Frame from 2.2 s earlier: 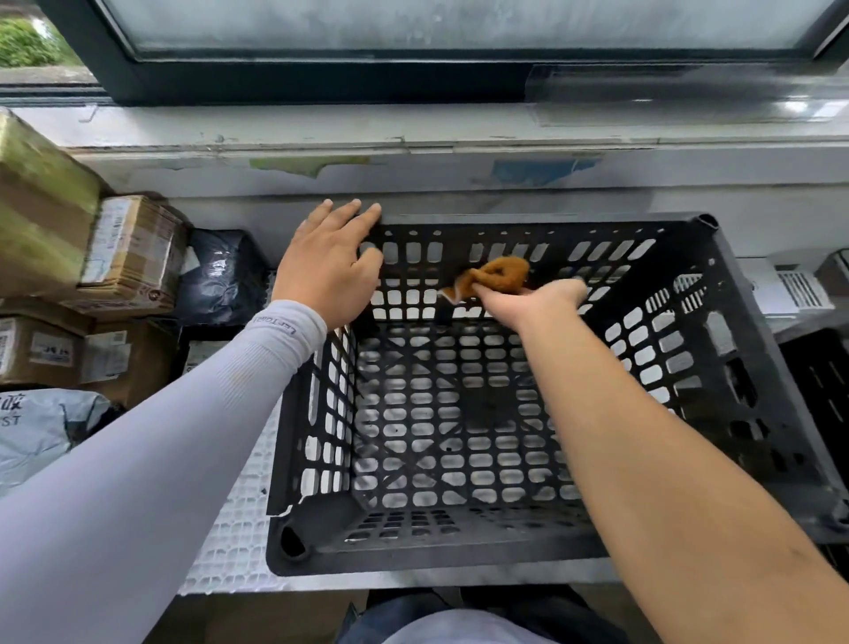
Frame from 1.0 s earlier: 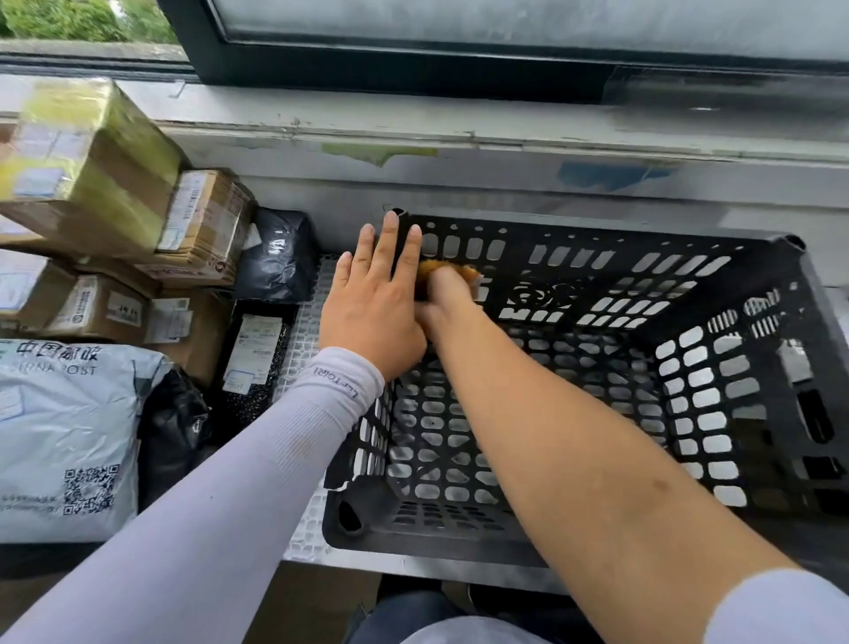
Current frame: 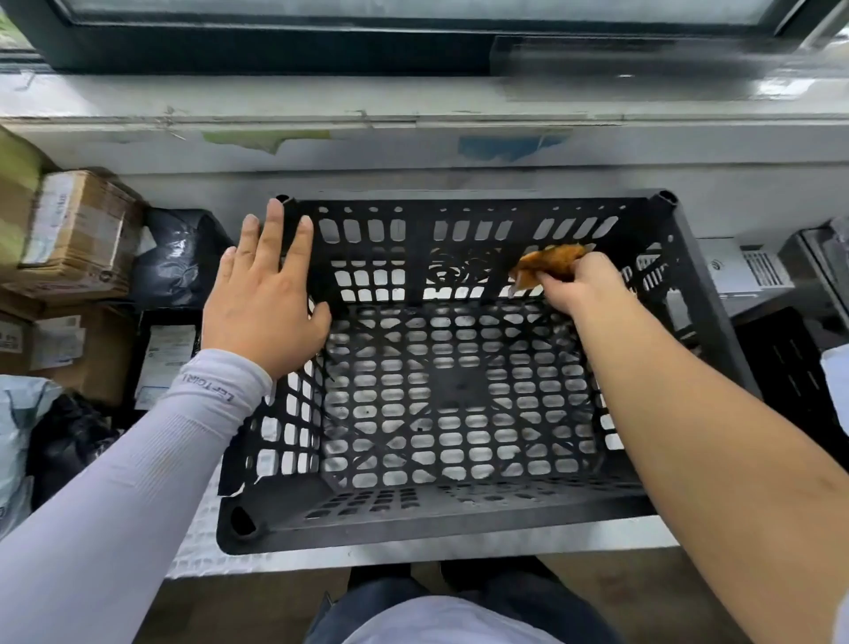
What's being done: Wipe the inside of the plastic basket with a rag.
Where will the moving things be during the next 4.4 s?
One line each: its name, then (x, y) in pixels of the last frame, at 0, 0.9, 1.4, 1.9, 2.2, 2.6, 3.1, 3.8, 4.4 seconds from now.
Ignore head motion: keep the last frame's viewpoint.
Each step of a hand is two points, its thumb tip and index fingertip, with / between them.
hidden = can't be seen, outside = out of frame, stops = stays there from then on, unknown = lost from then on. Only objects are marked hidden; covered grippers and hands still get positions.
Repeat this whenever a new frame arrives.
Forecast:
orange rag: (549, 263) (349, 290) (435, 289) (541, 296) (469, 303) (447, 296) (343, 291) (485, 297) (508, 293)
left hand: (325, 296)/(299, 212) (301, 295)/(293, 208) (303, 291)/(292, 212) (307, 295)/(290, 218) (304, 292)/(289, 217) (308, 289)/(292, 214) (312, 292)/(296, 219) stops
right hand: (562, 253)/(560, 264) (339, 293)/(341, 290) (455, 301)/(433, 293) (581, 296)/(564, 282) (506, 295)/(504, 279) (421, 296)/(423, 289) (344, 295)/(345, 294) (518, 293)/(508, 292) (538, 284)/(530, 277)

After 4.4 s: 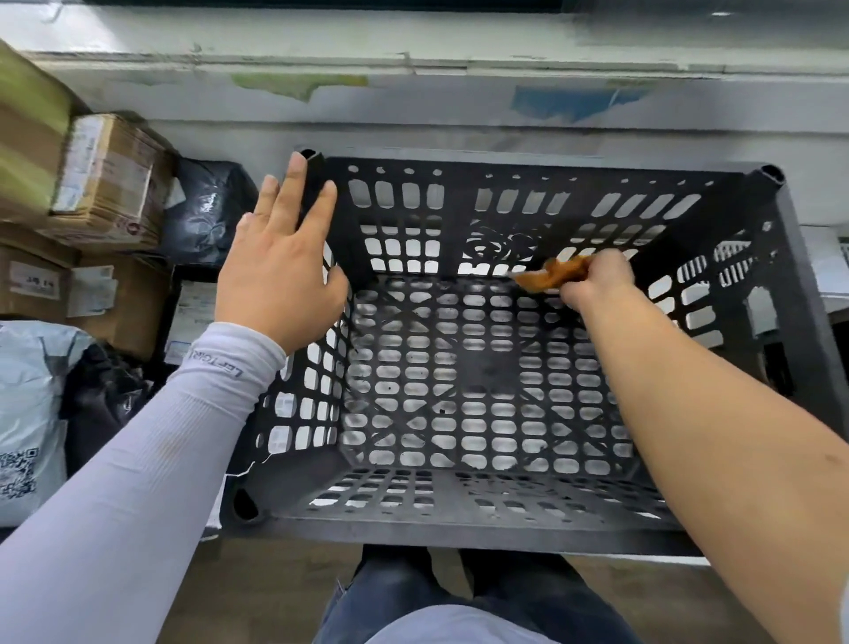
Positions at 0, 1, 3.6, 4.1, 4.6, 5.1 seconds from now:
orange rag: (553, 275) (380, 258) (466, 276) (603, 280) (480, 280) (365, 280)
left hand: (332, 266)/(323, 181) (335, 260)/(327, 176) (350, 167)/(375, 125) (362, 167)/(381, 128) (356, 173)/(380, 125) (364, 166)/(381, 121)
right hand: (589, 267)/(581, 258) (369, 264)/(371, 261) (480, 270)/(483, 252) (641, 268)/(632, 265) unknown

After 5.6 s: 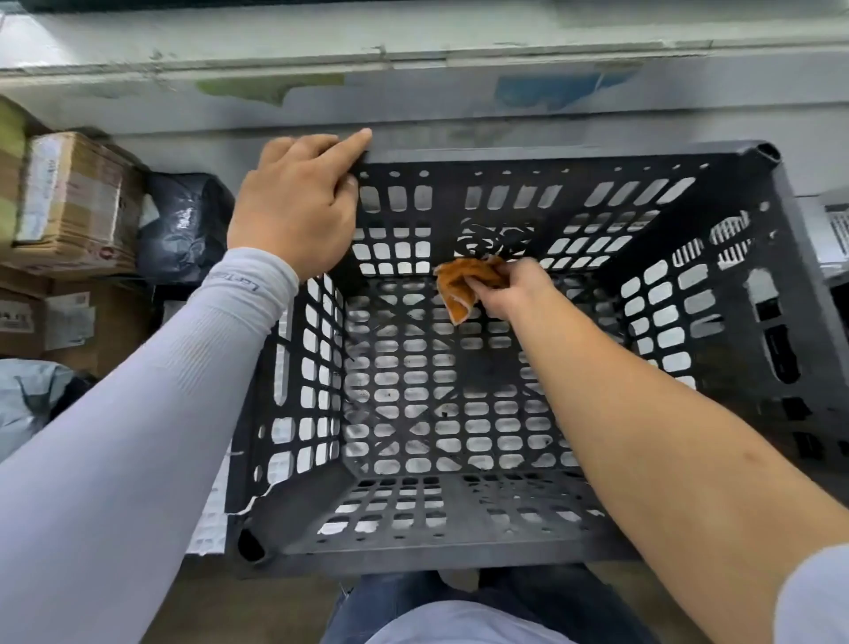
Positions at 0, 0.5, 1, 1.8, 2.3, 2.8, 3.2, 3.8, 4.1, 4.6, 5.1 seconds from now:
orange rag: (466, 283) (587, 278) (540, 279) (387, 297) (435, 286) (378, 324) (391, 315) (524, 297) (505, 296) (374, 325) (454, 323)
right hand: (496, 274)/(482, 263) (620, 273)/(621, 256) (514, 314)/(506, 296) (387, 339)/(378, 296) (440, 317)/(441, 283) (363, 370)/(349, 320) (406, 349)/(388, 305) (541, 327)/(530, 288) (517, 328)/(513, 284) (352, 359)/(355, 331) (464, 333)/(459, 315)

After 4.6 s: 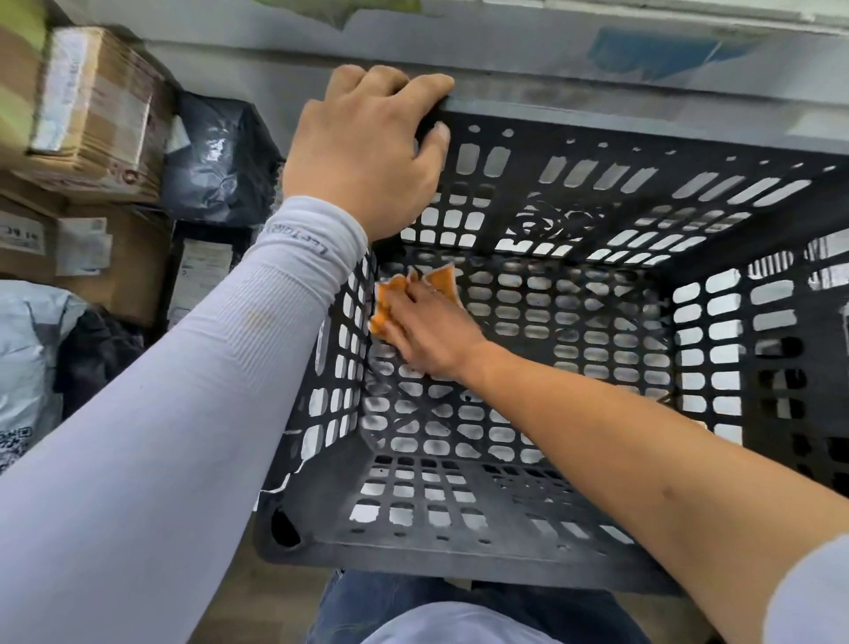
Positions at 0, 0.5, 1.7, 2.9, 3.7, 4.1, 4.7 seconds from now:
orange rag: (411, 296) (494, 305) (391, 317) (621, 317) (393, 372) (417, 388) (581, 389)
right hand: (385, 329)/(389, 300) (504, 317)/(499, 297) (398, 348)/(390, 324) (625, 326)/(633, 306) (378, 412)/(385, 383) (430, 413)/(420, 400) (615, 389)/(589, 370)

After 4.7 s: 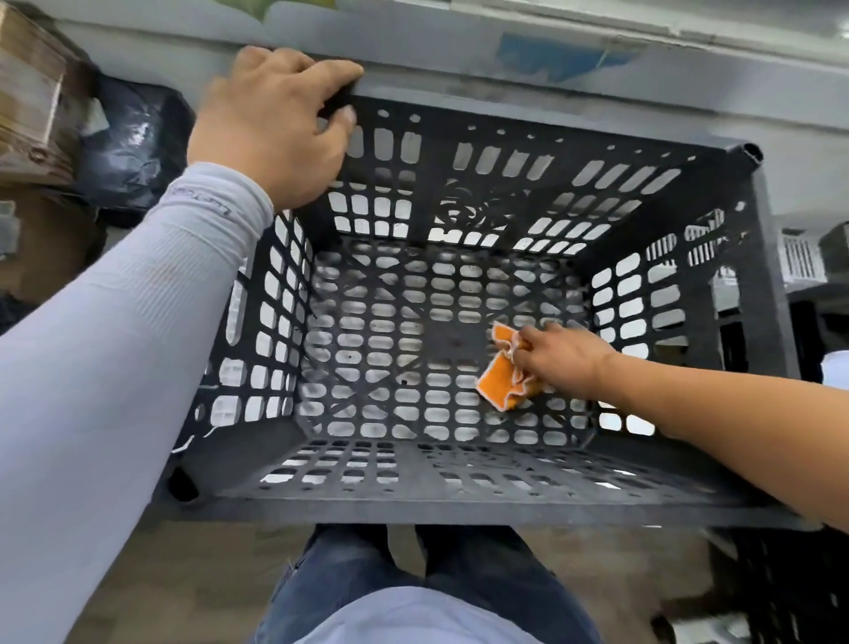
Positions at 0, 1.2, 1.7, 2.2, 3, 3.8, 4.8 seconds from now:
orange rag: (509, 369) (333, 390) (501, 405) (481, 408) (422, 360) (491, 315) (476, 300)
right hand: (539, 367)/(516, 352) (346, 416)/(348, 409) (520, 421)/(496, 419) (499, 425)/(477, 424) (431, 367)/(415, 359) (496, 341)/(478, 329) (485, 326)/(474, 305)

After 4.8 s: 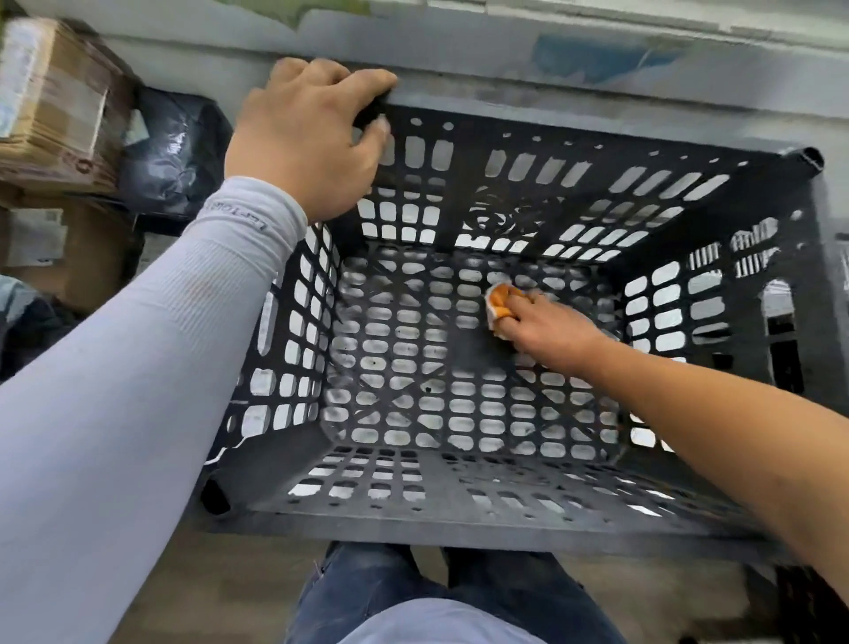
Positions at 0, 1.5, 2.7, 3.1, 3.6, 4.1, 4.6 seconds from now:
orange rag: (503, 307) (415, 281) (457, 273) (382, 283) (536, 284) (596, 286) (372, 325)
right hand: (511, 334)/(500, 312) (424, 321)/(408, 287) (436, 316)/(420, 271) (366, 335)/(353, 308) (544, 329)/(527, 305) (579, 329)/(572, 319) (372, 380)/(339, 354)

